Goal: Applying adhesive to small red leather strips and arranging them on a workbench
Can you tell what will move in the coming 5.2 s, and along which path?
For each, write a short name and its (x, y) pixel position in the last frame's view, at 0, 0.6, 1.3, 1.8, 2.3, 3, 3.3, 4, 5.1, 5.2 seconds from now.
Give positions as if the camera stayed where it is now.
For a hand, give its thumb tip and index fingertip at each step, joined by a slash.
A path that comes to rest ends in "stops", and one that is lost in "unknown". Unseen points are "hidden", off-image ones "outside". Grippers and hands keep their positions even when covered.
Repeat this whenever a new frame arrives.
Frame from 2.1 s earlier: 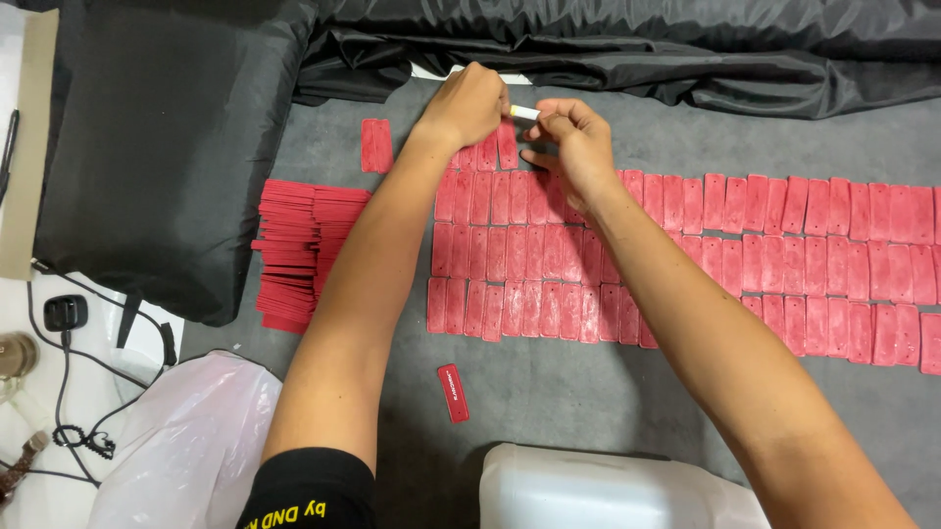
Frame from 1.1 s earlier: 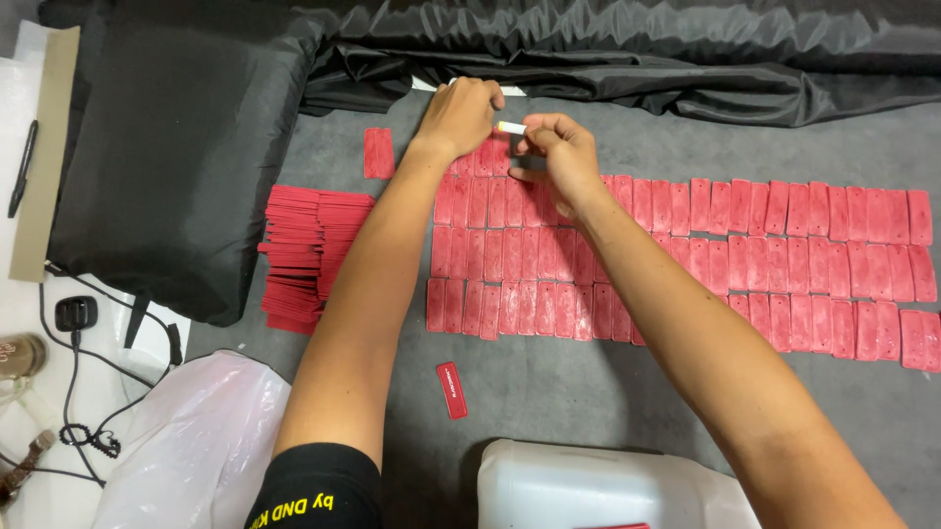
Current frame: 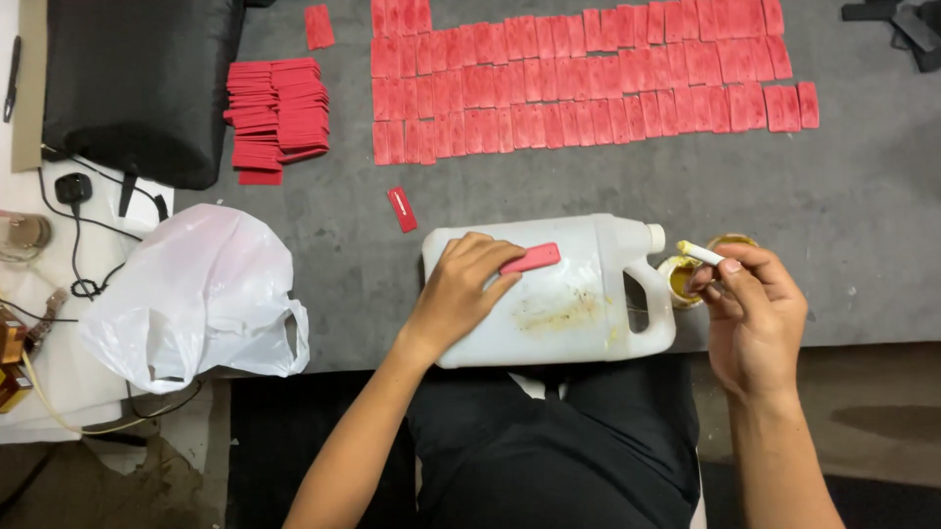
white glue applicator stick: (701, 254) (739, 298) (733, 295) (710, 286) (707, 290) (703, 284) (747, 284) (836, 288) (586, 301) (581, 307)
red leather strip: (529, 257) (529, 257) (547, 295) (547, 295) (555, 300) (567, 311) stops
left hand: (519, 277)/(520, 253) (516, 271)/(516, 255) (501, 461)/(495, 427) (541, 351)/(541, 334) (542, 324)/(547, 309) (553, 329)/(558, 320) (560, 332)/(555, 315) (540, 328)/(541, 314) stops
right hand: (725, 260)/(719, 252) (760, 308)/(753, 300) (750, 303)/(750, 297) (716, 293)/(718, 283) (734, 281)/(724, 298) (729, 273)/(719, 288) (773, 286)/(768, 279) (857, 304)/(859, 290) (599, 313)/(593, 303) (590, 324)/(587, 314)

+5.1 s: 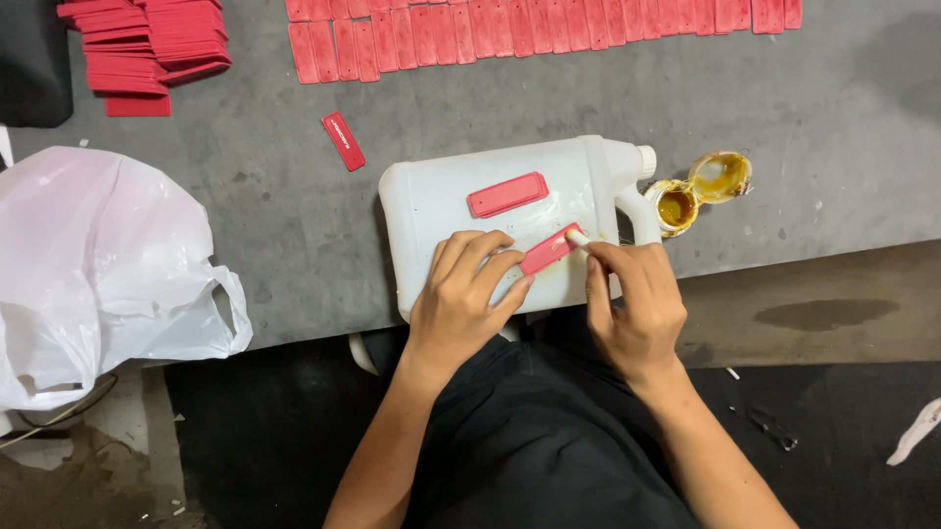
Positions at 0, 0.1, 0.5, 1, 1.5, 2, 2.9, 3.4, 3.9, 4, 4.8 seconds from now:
white glue applicator stick: (579, 240) (573, 248) (544, 266) (534, 261) (546, 250) (542, 249) (538, 272) (532, 271) (540, 274) (553, 261) (725, 229)
left hand: (530, 272)/(520, 258) (531, 272)/(521, 258) (506, 261)/(518, 243) (491, 251)/(512, 235) (484, 250)/(508, 236) (482, 251)/(508, 237) (479, 250)/(506, 238) (479, 251)/(506, 239) (479, 251)/(506, 239) (480, 251)/(507, 239) (498, 257)/(513, 242)
right hand: (594, 253)/(588, 242) (584, 266)/(581, 255) (561, 273)/(553, 271) (551, 270)/(545, 266) (563, 259)/(554, 253) (559, 258)/(552, 254) (557, 274)/(550, 273) (555, 272)/(547, 272) (560, 279)/(551, 280) (575, 268)/(567, 269) (736, 241)/(739, 229)

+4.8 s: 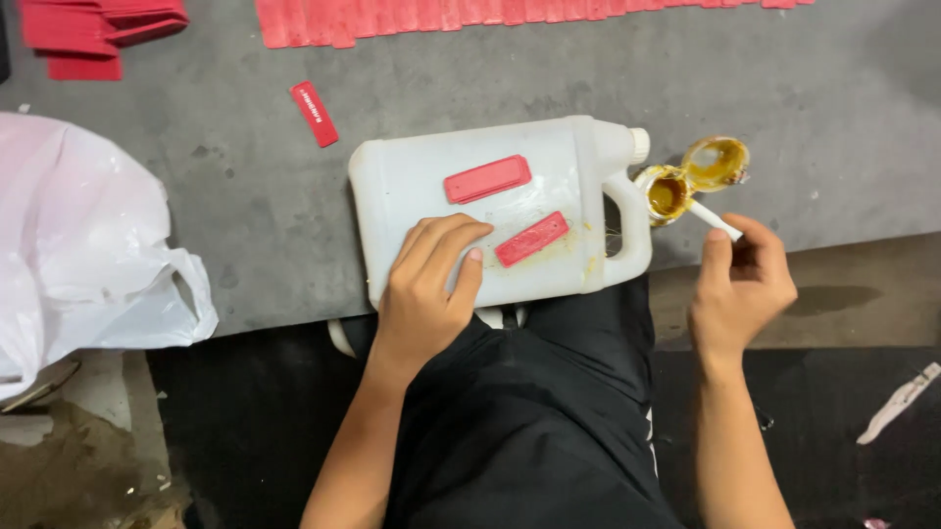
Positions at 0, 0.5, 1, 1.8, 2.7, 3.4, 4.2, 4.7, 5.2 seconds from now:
white glue applicator stick: (713, 219) (710, 202) (797, 215) (671, 191) (840, 196) (693, 225) (546, 253) (552, 239) (556, 236)
left hand: (469, 247)/(485, 231) (480, 240)/(495, 229) (482, 238)/(497, 228) (482, 238)/(497, 228) (480, 244)/(491, 230) (479, 253)/(491, 237) (388, 325)/(419, 315) unknown
right hand: (724, 232)/(728, 220) (701, 190)/(705, 194) (835, 220)/(823, 213) (675, 188)/(687, 187) (859, 219)/(867, 213) outside (562, 257)/(553, 257) (573, 242)/(571, 242) (576, 241)/(568, 241)

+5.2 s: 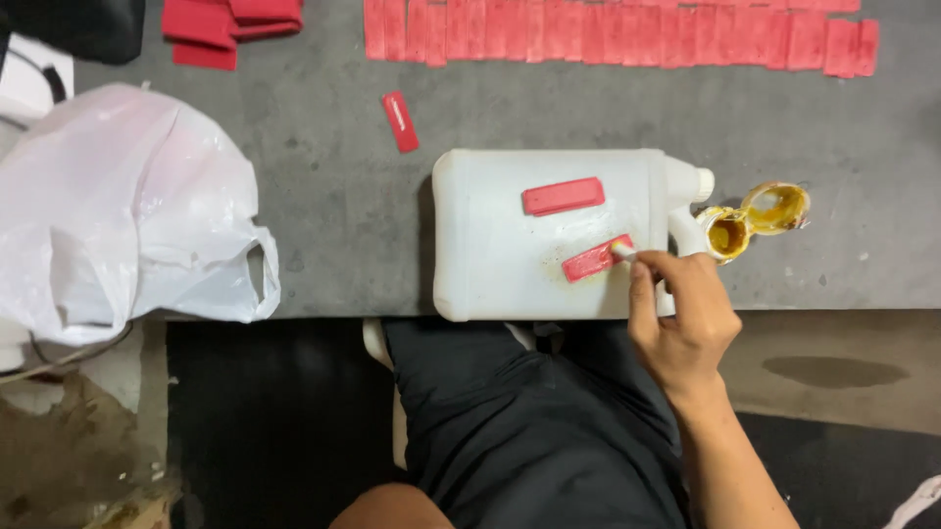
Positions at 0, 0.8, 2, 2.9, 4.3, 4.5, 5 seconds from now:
white glue applicator stick: (625, 251) (631, 241) (631, 241) (582, 272) (626, 238) (636, 249) (608, 267)
left hand: outside (540, 274)/(539, 260) (556, 279)/(555, 268) (548, 273)/(548, 255) (543, 273)/(545, 243) stops
right hand: (644, 258)/(636, 257) (648, 240)/(639, 244) (649, 245)/(640, 247) (596, 281)/(590, 283) (646, 242)/(639, 246) (654, 252)/(646, 257) (621, 276)/(614, 276)

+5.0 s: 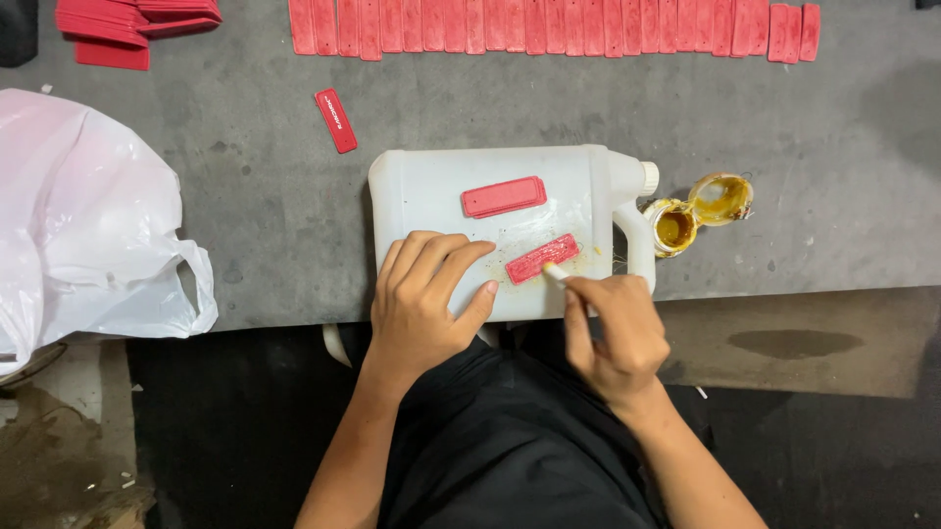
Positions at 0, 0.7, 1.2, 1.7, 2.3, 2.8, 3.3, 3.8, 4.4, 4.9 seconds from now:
white glue applicator stick: (557, 273) (590, 253) (591, 241) (588, 242) (579, 266) (552, 265) (563, 250) (557, 254) (583, 251) (576, 267)
right hand: (571, 282)/(564, 282) (608, 257)/(601, 259) (618, 239)/(609, 238) (609, 246)/(597, 251) (593, 271)/(589, 275) (566, 274)/(560, 274) (578, 260)/(572, 257) (572, 260)/(564, 259) (598, 259)/(591, 258) (585, 278)/(577, 275)

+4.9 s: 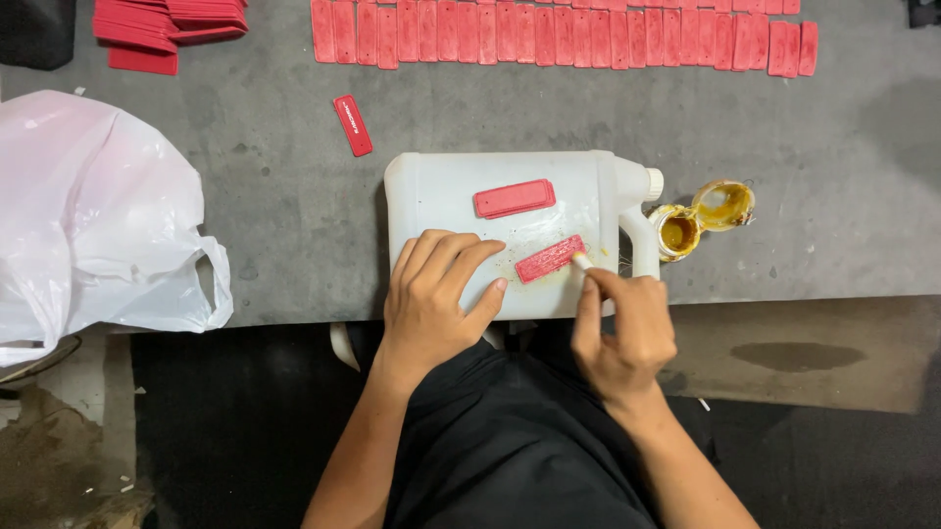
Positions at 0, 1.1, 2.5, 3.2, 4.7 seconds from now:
white glue applicator stick: (584, 264) (661, 260) outside outside outside
red leather strip: (550, 259) (559, 268) outside outside outside
left hand: (502, 276)/(501, 248) (540, 290)/(543, 270) outside outside outside
right hand: (592, 275)/(585, 272) (687, 263)/(682, 263) outside outside outside

